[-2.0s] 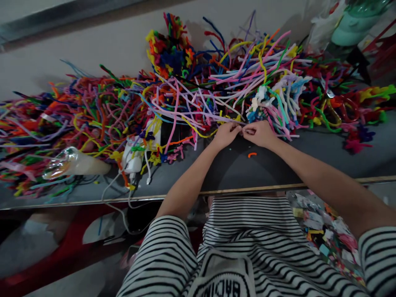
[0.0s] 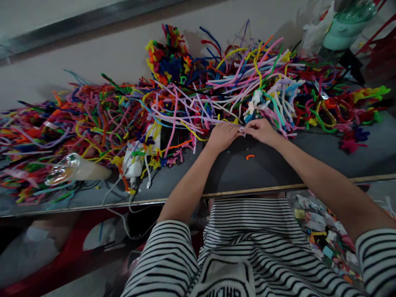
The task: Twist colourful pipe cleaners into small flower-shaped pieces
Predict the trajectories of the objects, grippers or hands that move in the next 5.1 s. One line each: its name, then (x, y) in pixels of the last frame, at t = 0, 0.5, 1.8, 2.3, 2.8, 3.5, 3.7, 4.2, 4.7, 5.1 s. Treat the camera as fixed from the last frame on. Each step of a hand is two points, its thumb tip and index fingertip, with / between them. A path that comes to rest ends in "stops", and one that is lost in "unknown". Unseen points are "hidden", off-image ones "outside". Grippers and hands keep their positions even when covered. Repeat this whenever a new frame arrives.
left hand: (241, 133)/(238, 131) (239, 133)/(235, 134) outside/(392, 265) unknown

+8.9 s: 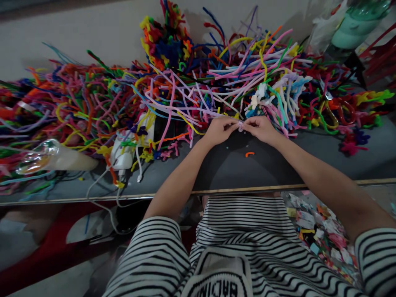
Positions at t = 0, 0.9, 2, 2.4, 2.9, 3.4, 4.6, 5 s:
light purple pipe cleaner: (240, 127) (241, 125) (239, 121) (242, 125) (245, 130) (244, 122) (242, 119) (246, 116)
left hand: (238, 124)/(239, 126) (242, 120)/(239, 127) (238, 115)/(239, 117) (244, 119)/(243, 125) (247, 133)/(251, 132) (244, 122)/(246, 114) (242, 122)/(245, 115) (240, 121)/(247, 115)
right hand: (238, 126)/(241, 131) (240, 124)/(242, 129) (242, 123)/(237, 122) (252, 115)/(249, 104) (244, 123)/(242, 124) (245, 123)/(241, 124) (242, 120)/(241, 123) (248, 113)/(248, 118)

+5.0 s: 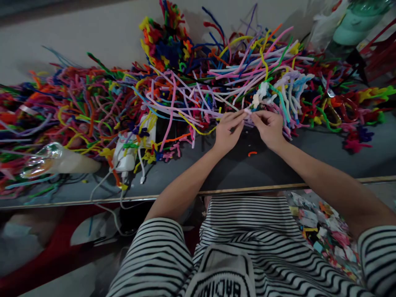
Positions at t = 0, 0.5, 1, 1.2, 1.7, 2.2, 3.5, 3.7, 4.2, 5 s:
light purple pipe cleaner: (248, 116) (244, 125) (244, 126) (245, 125) (248, 130) (247, 133) (246, 129) (245, 130) (245, 125) (247, 128)
left hand: (243, 121)/(249, 114) (242, 119)/(242, 120) (242, 120)/(241, 124) (238, 119)/(244, 117) (239, 127)/(246, 123) (240, 128)/(245, 128) (238, 126)/(243, 126) (240, 127)/(242, 126) (246, 121)/(244, 127) (246, 122)/(246, 122)
right hand: (250, 112)/(250, 117) (242, 124)/(244, 127) (243, 126)/(246, 129) (242, 126)/(246, 128) (244, 130)/(247, 132) (243, 134)/(247, 135) (242, 130)/(244, 129) (242, 131)/(244, 131) (246, 126)/(247, 128) (245, 128)/(245, 129)

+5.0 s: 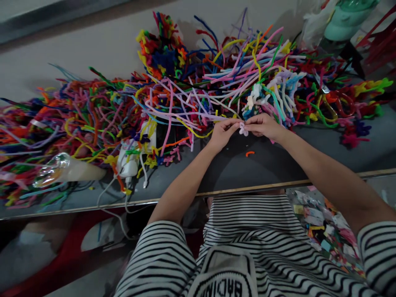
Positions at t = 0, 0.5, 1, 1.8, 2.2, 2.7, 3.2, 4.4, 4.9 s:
light purple pipe cleaner: (243, 129) (242, 130) (242, 127) (242, 133) (242, 137) (241, 128) (240, 124) (228, 117) (232, 118)
left hand: (241, 123)/(242, 123) (242, 123)/(243, 124) (239, 121)/(239, 125) (242, 125)/(240, 132) (244, 131)/(240, 135) (238, 120)/(237, 127) (241, 124)/(240, 126) (228, 112)/(229, 119) (231, 116)/(233, 114)
right hand: (240, 129)/(242, 130) (239, 130)/(242, 132) (239, 128)/(243, 130) (240, 134)/(242, 136) (239, 139)/(241, 139) (238, 124)/(243, 129) (245, 123)/(242, 124) (310, 90)/(309, 85) (325, 99)/(344, 99)

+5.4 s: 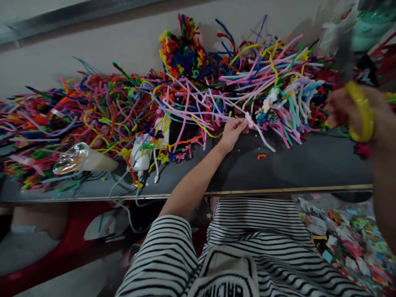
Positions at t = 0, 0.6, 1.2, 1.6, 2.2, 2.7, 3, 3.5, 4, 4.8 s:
light purple pipe cleaner: (250, 120) (249, 125) (250, 122) (246, 117) (246, 117) (250, 121) (252, 129) (251, 132) (251, 133) (251, 127)
scissors with yellow and red handles: (314, 121) (273, 133) (280, 130) (293, 128) (326, 122) (361, 115) stops
left hand: (250, 119)/(249, 125) (251, 120)/(246, 128) (250, 122)/(248, 127) (246, 117)/(246, 122) (246, 118)/(246, 122) (255, 126)/(248, 131) (251, 121)/(251, 125) (254, 128)/(249, 133) (252, 131)/(250, 135) (253, 127)/(248, 120)

